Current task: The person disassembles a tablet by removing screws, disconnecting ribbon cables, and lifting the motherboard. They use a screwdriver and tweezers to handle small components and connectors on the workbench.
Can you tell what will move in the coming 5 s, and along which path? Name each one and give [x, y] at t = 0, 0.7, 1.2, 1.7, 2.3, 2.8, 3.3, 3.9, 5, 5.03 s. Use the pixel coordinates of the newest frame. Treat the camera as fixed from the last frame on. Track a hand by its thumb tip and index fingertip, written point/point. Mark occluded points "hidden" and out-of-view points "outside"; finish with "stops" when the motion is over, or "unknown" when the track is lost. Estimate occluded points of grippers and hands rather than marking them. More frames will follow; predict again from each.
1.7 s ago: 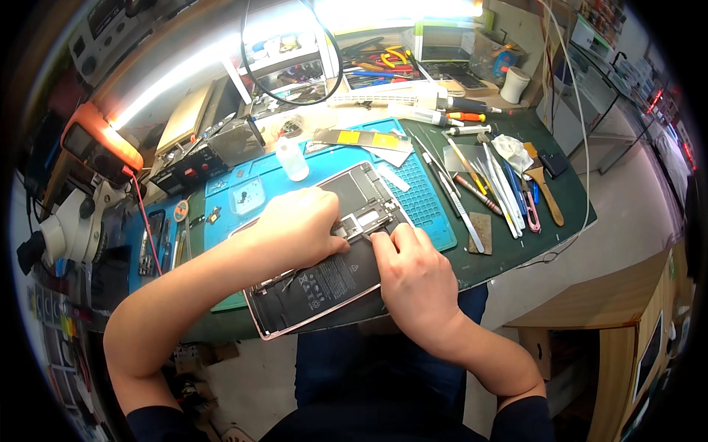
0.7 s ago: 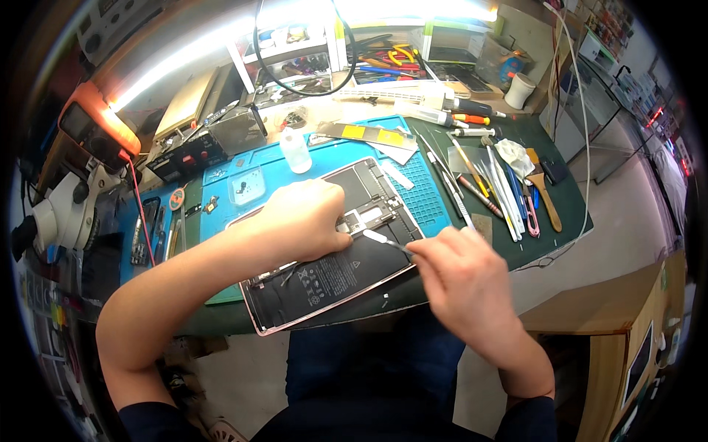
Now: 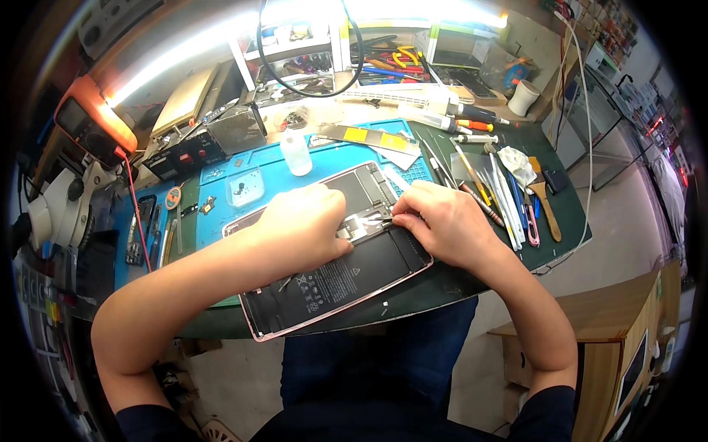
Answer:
long narrow tablet motherboard: [341, 233] [342, 235] [338, 235] [328, 237] [326, 244] stops
thin metal pry tool: [395, 219] [402, 215] [425, 194] [432, 191] hidden hidden hidden hidden hidden hidden
left hand: [344, 252]/[328, 222] [344, 252]/[327, 223] [340, 249]/[327, 220] [334, 247]/[325, 216] [345, 248]/[345, 220] [325, 263]/[311, 232] [324, 260]/[314, 232] [315, 266]/[305, 238] stops
right hand: [398, 221]/[404, 215] [412, 219]/[417, 214] [431, 197]/[433, 192] [436, 196]/[435, 190] [365, 243]/[348, 197] [371, 242]/[349, 210] [370, 247]/[347, 216] [372, 247]/[356, 219] stops

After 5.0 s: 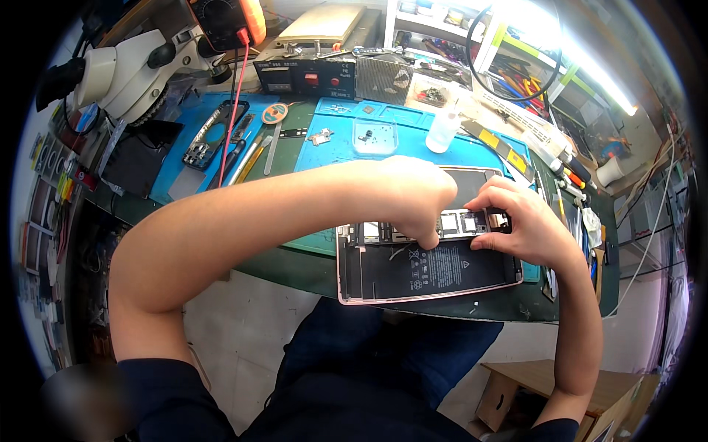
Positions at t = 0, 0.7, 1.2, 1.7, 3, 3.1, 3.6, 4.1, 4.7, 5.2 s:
small translucent squeeze bottle: [442, 129] [442, 129] [442, 129] [442, 129] [441, 117] [403, 125] [318, 196] [330, 183] [341, 184] [343, 182]
left hand: [419, 244]/[416, 210] [421, 241]/[417, 207] [427, 241]/[419, 214] [430, 243]/[421, 207] [440, 143]/[438, 102] [406, 153]/[413, 105] [295, 210]/[328, 180] [308, 196]/[344, 179] [316, 189]/[351, 184] [317, 185]/[356, 182]
right hand: [476, 246]/[473, 213] [475, 242]/[473, 208] [478, 243]/[475, 209] [450, 247]/[446, 204] [434, 249]/[430, 215] stops

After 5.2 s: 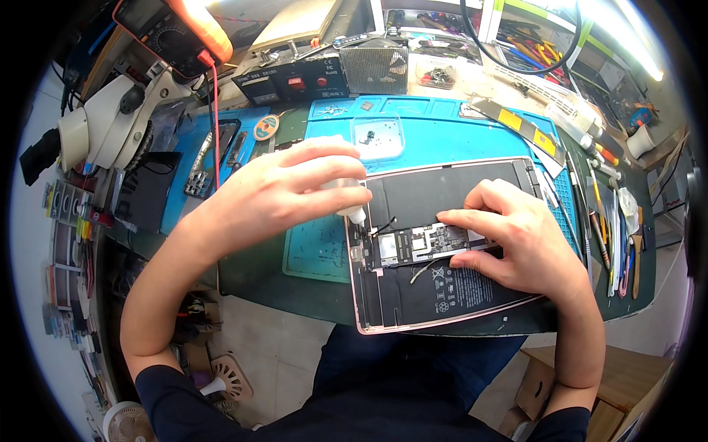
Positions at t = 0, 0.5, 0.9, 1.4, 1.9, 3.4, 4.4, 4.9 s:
small translucent squeeze bottle: [345, 198] [306, 184] [333, 293] [320, 261] [322, 239] [335, 253] [308, 177] [308, 177]
left hand: [320, 202]/[361, 194] [301, 206]/[316, 164] [316, 293]/[343, 270] [317, 277]/[328, 243] [306, 251]/[329, 222] [308, 258]/[339, 240] [384, 345]/[384, 311] [385, 330]/[387, 306]

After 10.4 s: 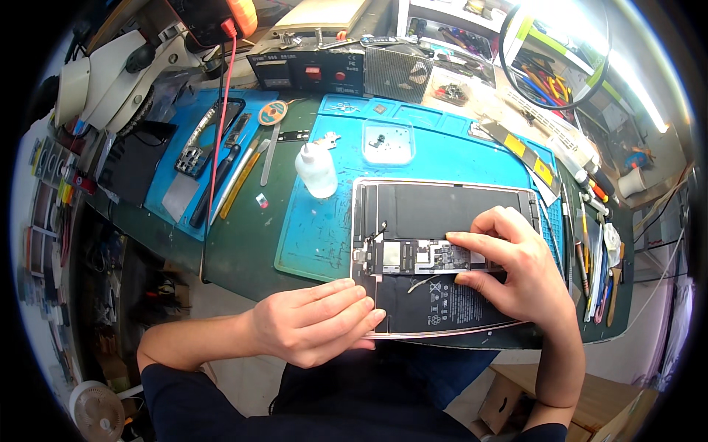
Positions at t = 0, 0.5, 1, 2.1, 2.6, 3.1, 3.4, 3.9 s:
long narrow tablet motherboard: [448, 257] [448, 258] [448, 258] [465, 263] [563, 214] [523, 266] [547, 256] [562, 267]
left hand: [368, 335]/[376, 309] [369, 336]/[376, 310] [368, 335]/[376, 310] [370, 334]/[377, 310] [373, 337]/[375, 310] [384, 330]/[385, 252] [385, 326]/[380, 247] [494, 287]/[500, 276]
right hand: [462, 280]/[455, 239] [462, 282]/[456, 240] [466, 283]/[460, 241] [492, 290]/[491, 245] [576, 253]/[547, 225] [553, 265]/[510, 259] [574, 251]/[533, 245] [585, 260]/[555, 252]

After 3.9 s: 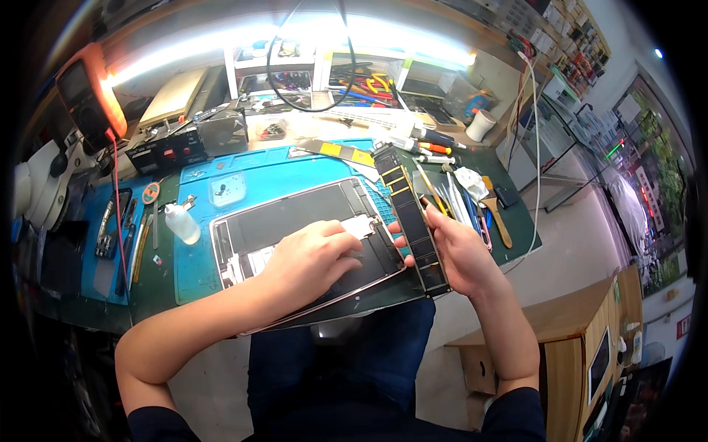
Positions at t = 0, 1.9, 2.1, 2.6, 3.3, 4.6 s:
opened rose-gold tablet chassis with battery: [306, 252] [306, 252] [306, 252] [305, 247] [497, 203] [476, 194]
long narrow tablet motherboard: [412, 221] [269, 349] [269, 344] [215, 348] [289, 288] [291, 223]
left hand: [352, 264]/[352, 252] [289, 384]/[297, 342] [275, 352]/[293, 329] [211, 345]/[231, 326] [298, 300]/[309, 271] [274, 230]/[299, 237]
right hand: [430, 205]/[399, 213] [312, 375]/[302, 319] [327, 345]/[328, 296] [383, 238]/[389, 249] [505, 244]/[498, 236] [306, 243]/[293, 206]

